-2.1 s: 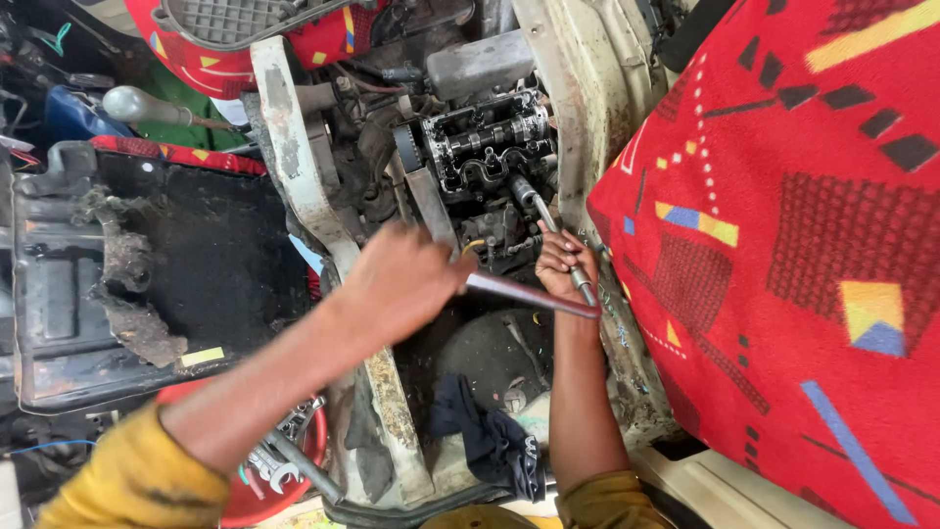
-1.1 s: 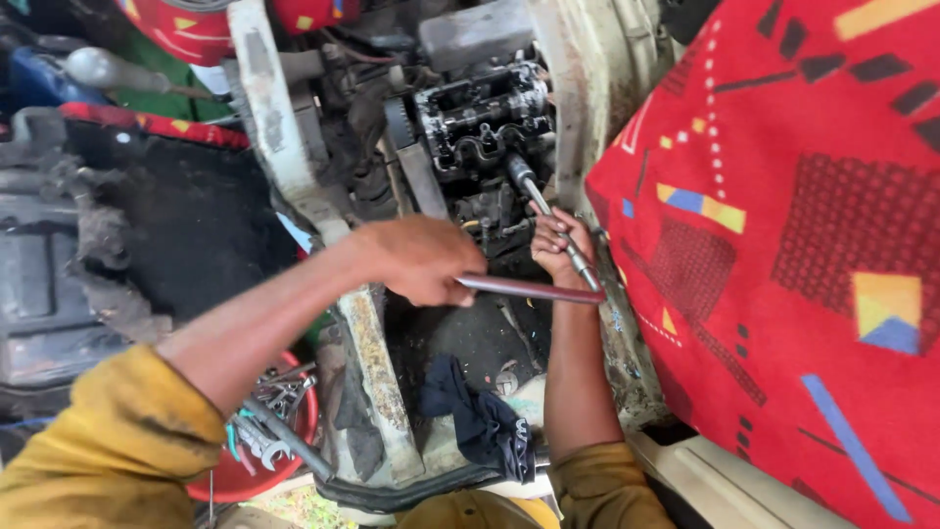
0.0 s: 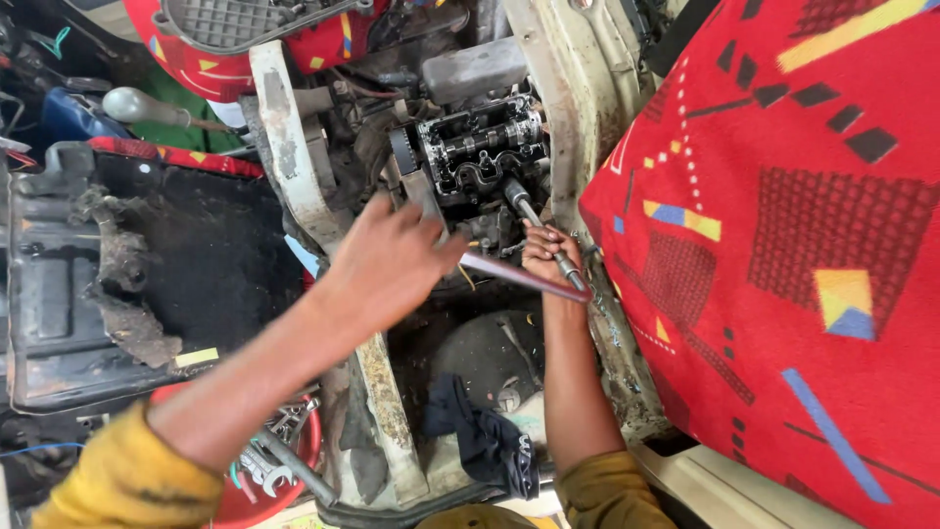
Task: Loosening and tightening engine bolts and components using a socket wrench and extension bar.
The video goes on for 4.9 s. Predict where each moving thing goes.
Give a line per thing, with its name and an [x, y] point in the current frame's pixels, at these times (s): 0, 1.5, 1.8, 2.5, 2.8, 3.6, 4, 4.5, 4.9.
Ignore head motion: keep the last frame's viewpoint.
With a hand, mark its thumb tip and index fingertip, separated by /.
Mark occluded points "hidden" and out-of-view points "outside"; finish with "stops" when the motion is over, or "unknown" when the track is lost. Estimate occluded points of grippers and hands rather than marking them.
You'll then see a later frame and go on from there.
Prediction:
L-shaped steel wrench handle: [526, 279] [529, 329] [538, 267] [602, 226] [525, 284] [576, 335] [536, 327] [557, 280] [578, 329]
left hand: [431, 259]/[451, 239] [435, 350]/[438, 341] [465, 237]/[465, 230] [587, 129]/[581, 129] [444, 286]/[441, 268] [538, 399]/[525, 397] [459, 360]/[445, 350] [482, 287]/[475, 285] [552, 424]/[547, 400]
right hand: [546, 225]/[530, 218] [555, 221]/[538, 216] [549, 225]/[533, 217] [572, 228]/[526, 210] [543, 209]/[526, 208] [588, 252]/[567, 245] [597, 260]/[578, 254] [605, 251]/[575, 240] [582, 232]/[573, 234]

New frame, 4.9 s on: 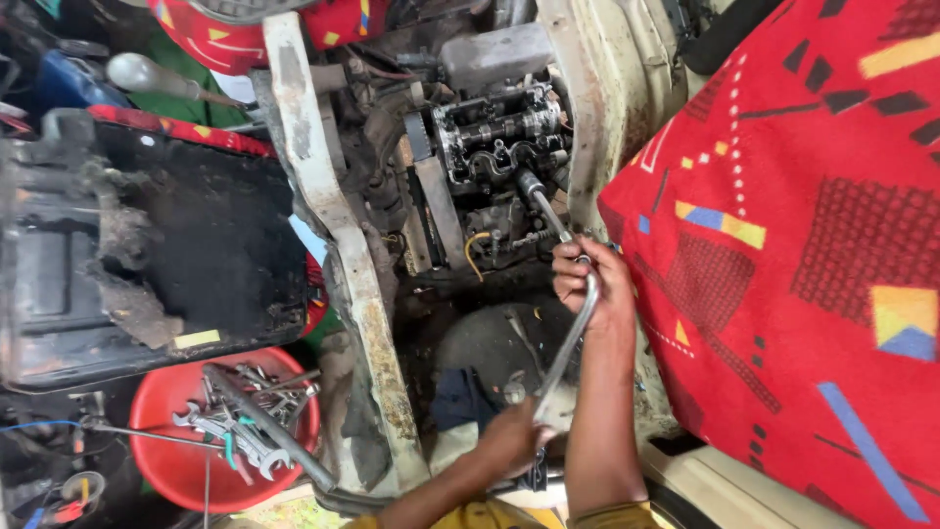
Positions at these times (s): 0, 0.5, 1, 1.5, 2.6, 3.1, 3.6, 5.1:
L-shaped steel wrench handle: [574, 336] [555, 343] [552, 286] [613, 245] [567, 341] [584, 360] [571, 360] [278, 385]
extension bar with deep socket: [549, 213] [551, 213] [542, 217] hidden [534, 213] [547, 209] [549, 201] [509, 218]
left hand: [540, 429]/[536, 404] [516, 378]/[503, 363] [503, 294]/[507, 280] [585, 227]/[601, 224] [554, 402]/[546, 389] [551, 266]/[566, 260] [563, 213]/[580, 226] [307, 390]/[320, 395]
right hand: [588, 239]/[578, 241] [599, 268]/[579, 249] [591, 262]/[581, 260] [604, 264]/[597, 278] [559, 242]/[548, 226] [598, 274]/[609, 253] [596, 274]/[598, 271] [547, 240]/[571, 222]

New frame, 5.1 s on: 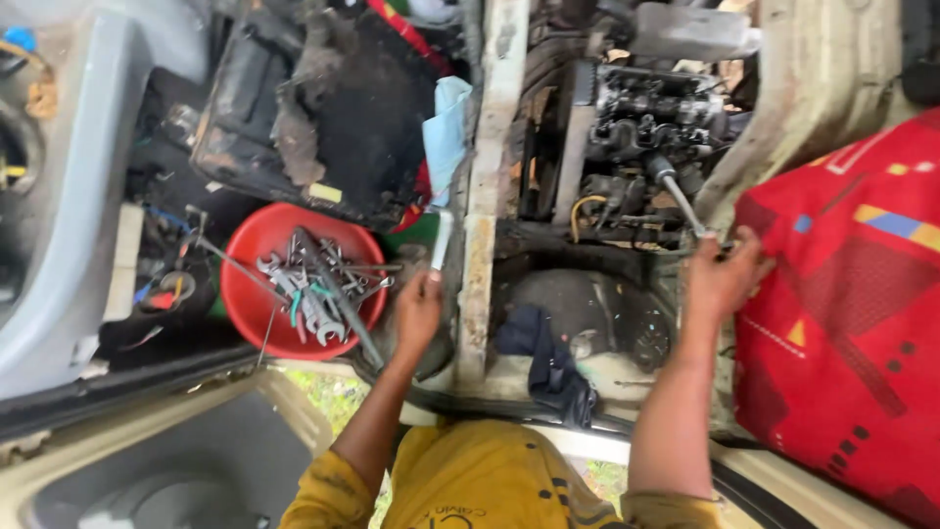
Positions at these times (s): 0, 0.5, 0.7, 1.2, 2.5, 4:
L-shaped steel wrench handle: [439, 253] [342, 251] [334, 257] [333, 231] stops
extension bar with deep socket: [681, 203] [711, 230] [704, 222] stops
left hand: [436, 275]/[438, 286] [363, 264]/[348, 260] [355, 256]/[350, 253] [498, 228]/[469, 214] [509, 216]/[475, 202] [513, 219]/[478, 203]
right hand: [710, 236]/[744, 229] [721, 270]/[728, 248] [715, 266]/[729, 247] [716, 255]/[708, 266] [720, 258]/[725, 249] [713, 251]/[715, 254]

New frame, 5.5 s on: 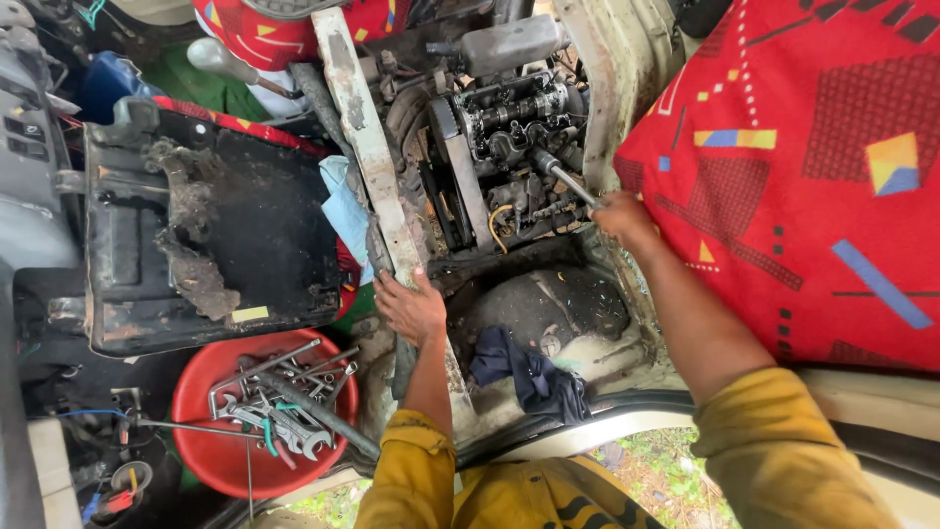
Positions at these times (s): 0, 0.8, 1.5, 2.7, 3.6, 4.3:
extension bar with deep socket: [570, 182] [564, 180] [569, 170] [587, 176] [593, 193] [581, 192]
left hand: [416, 267]/[379, 272] [416, 267]/[380, 270] [417, 268]/[382, 271] [498, 229]/[488, 223] [557, 152]/[563, 184] [546, 150]/[560, 175]
right hand: [602, 207]/[602, 211] [584, 206]/[580, 212] [597, 201]/[601, 207] [624, 189]/[619, 196] [634, 201]/[623, 207] [610, 215]/[613, 196]

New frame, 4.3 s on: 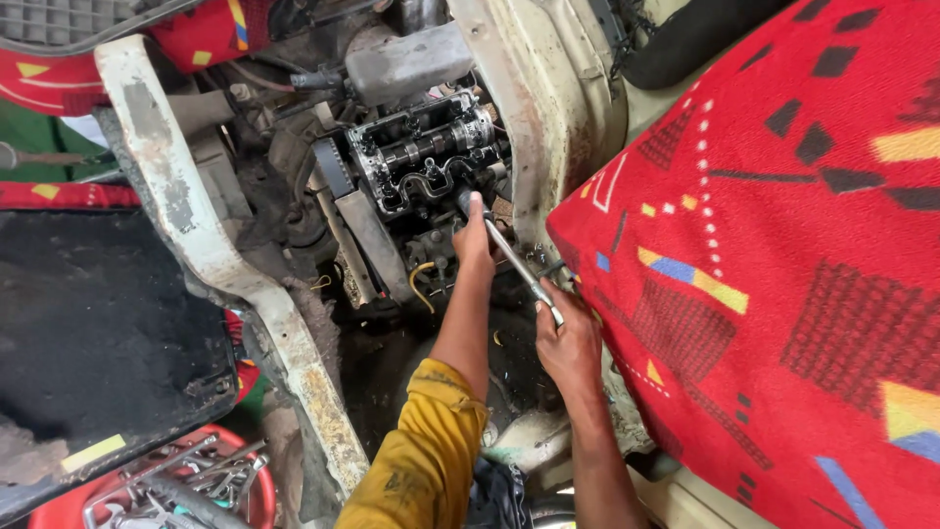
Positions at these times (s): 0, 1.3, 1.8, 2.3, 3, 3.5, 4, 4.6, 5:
extension bar with deep socket: [513, 259] [514, 261] [517, 264] [515, 256] [514, 261] [513, 264] [515, 263] [517, 280] [506, 315]
left hand: [473, 194]/[493, 221] [475, 203]/[489, 230] [478, 199]/[492, 218] [463, 214]/[496, 218] [470, 210]/[499, 220] [469, 225]/[502, 219] [469, 226]/[497, 219] [467, 231]/[501, 227] [466, 255]/[498, 252]
right hand: [541, 309]/[546, 281] [550, 303]/[553, 290] [540, 320]/[547, 311] [548, 316]/[555, 307] [552, 318]/[555, 308] [555, 322]/[548, 315] [560, 316]/[562, 300] [579, 342]/[569, 345] [553, 385]/[537, 394]

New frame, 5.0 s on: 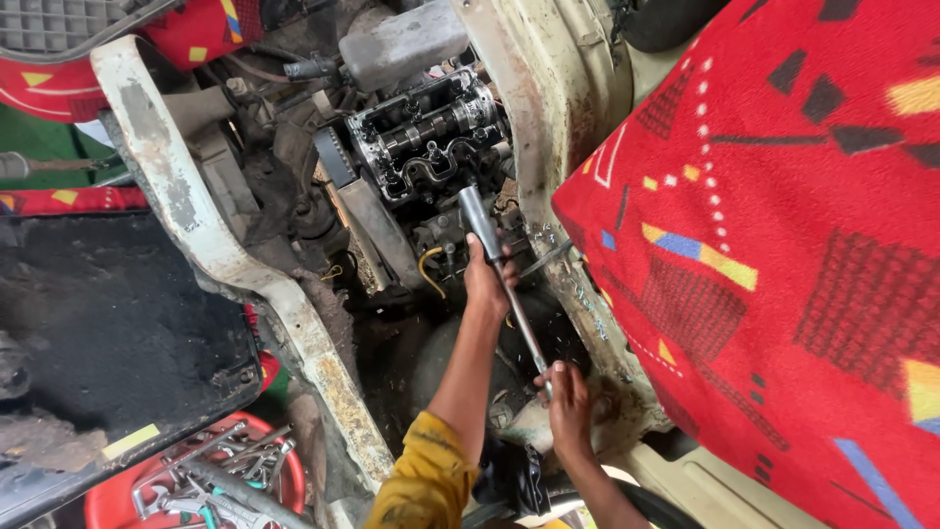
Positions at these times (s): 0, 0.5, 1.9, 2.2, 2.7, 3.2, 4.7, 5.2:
extension bar with deep socket: [511, 297] [331, 413] [319, 358] [321, 362] [321, 363] [322, 361] [346, 522] [356, 519]
metal fuel injector: hidden hidden hidden hidden [452, 178] hidden outside outside
left hand: [468, 238]/[501, 233] [329, 338]/[343, 348] [320, 362]/[320, 352] [320, 364]/[319, 353] [321, 365]/[322, 356] [319, 366]/[317, 356] [426, 464]/[407, 436] [440, 503]/[432, 471]
right hand: [562, 366]/[547, 375] [474, 259]/[479, 259] [449, 178]/[468, 182] [451, 181]/[469, 184] [445, 184]/[473, 183] [455, 178]/[478, 189] outside outside

